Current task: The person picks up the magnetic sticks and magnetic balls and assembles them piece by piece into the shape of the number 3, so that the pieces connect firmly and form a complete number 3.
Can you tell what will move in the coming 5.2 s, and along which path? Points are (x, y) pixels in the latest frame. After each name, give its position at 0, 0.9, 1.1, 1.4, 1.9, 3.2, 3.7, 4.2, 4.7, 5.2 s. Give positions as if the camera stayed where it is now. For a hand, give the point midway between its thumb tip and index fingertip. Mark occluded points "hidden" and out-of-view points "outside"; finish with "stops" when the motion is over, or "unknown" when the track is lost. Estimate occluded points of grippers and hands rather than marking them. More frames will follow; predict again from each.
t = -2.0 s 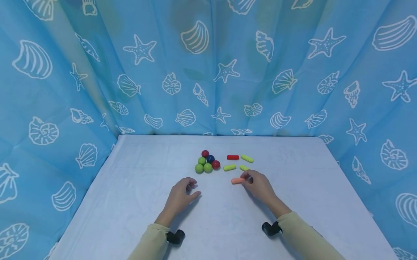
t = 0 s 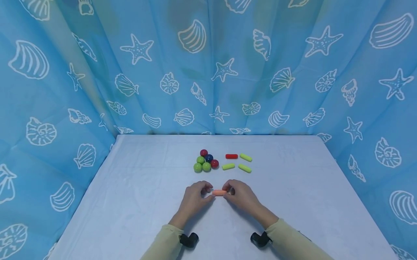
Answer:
red magnetic ball: (215, 164) (215, 164) (215, 164) (215, 164) (215, 164) (215, 164) (214, 164) (217, 166) (222, 174) (227, 181)
right hand: (225, 191) (223, 191) (224, 189) (224, 184) (223, 175) (220, 162) (217, 162) (219, 165) (224, 171) (229, 179)

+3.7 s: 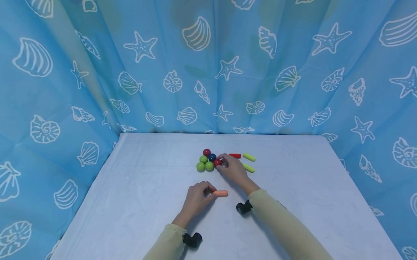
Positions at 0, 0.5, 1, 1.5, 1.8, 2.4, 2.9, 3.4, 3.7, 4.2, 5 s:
red magnetic ball: (218, 163) (220, 166) (225, 173) (230, 180) (231, 186) stops
left hand: (220, 190) (220, 190) (220, 190) (219, 190) (218, 189) (217, 187) (216, 187) (210, 180) (204, 172) (205, 165) (206, 169)
right hand: (220, 162) (222, 164) (227, 171) (232, 179) (232, 184) (232, 186) unknown

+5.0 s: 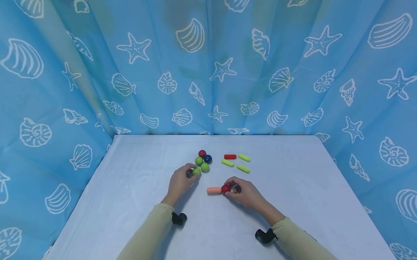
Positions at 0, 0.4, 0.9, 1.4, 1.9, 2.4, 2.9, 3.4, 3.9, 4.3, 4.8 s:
green magnetic ball: (197, 172) (198, 179) (200, 187) (201, 190) (202, 190) (202, 190) (202, 190) (204, 190) hidden hidden hidden
left hand: (201, 170) (203, 176) (205, 183) (206, 187) (207, 187) (206, 187) (208, 186) (220, 184) (227, 186) stops
right hand: (228, 187) (228, 187) (228, 187) (228, 187) (228, 187) (229, 186) (229, 187) (230, 187) (230, 187) (231, 186) (243, 170)

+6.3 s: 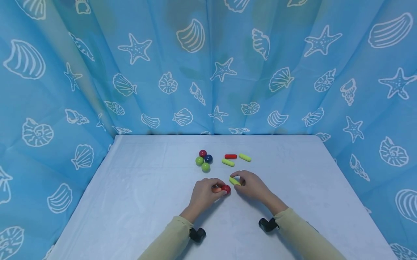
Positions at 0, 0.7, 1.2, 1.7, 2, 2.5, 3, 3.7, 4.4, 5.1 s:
yellow-green magnetic stick: (235, 182) (231, 179) (227, 176) stops
right hand: (235, 180) (231, 175) (229, 173) (229, 173) (229, 173) (228, 173) (228, 173) (227, 164) (220, 159) (215, 156)

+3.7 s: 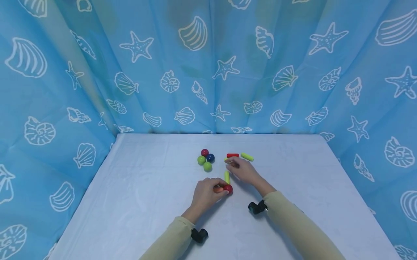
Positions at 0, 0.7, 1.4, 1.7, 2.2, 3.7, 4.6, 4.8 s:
dark blue magnetic ball: (210, 157) (210, 157) (210, 157) (210, 157) (210, 157) (228, 167) stops
right hand: (229, 163) (222, 158) (217, 155) (215, 155) (214, 157) (231, 165) stops

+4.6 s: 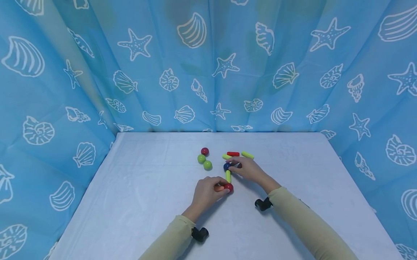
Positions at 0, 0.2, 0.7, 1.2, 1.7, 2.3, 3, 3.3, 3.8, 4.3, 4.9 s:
yellow-green magnetic stick: (227, 157) (227, 157) (227, 157) (227, 157) (227, 157) (229, 158) (233, 164) (232, 161) (229, 157) stops
right hand: (230, 165) (230, 165) (231, 167) (232, 164) (232, 157) (230, 157) (234, 163) (233, 159) (231, 155) stops

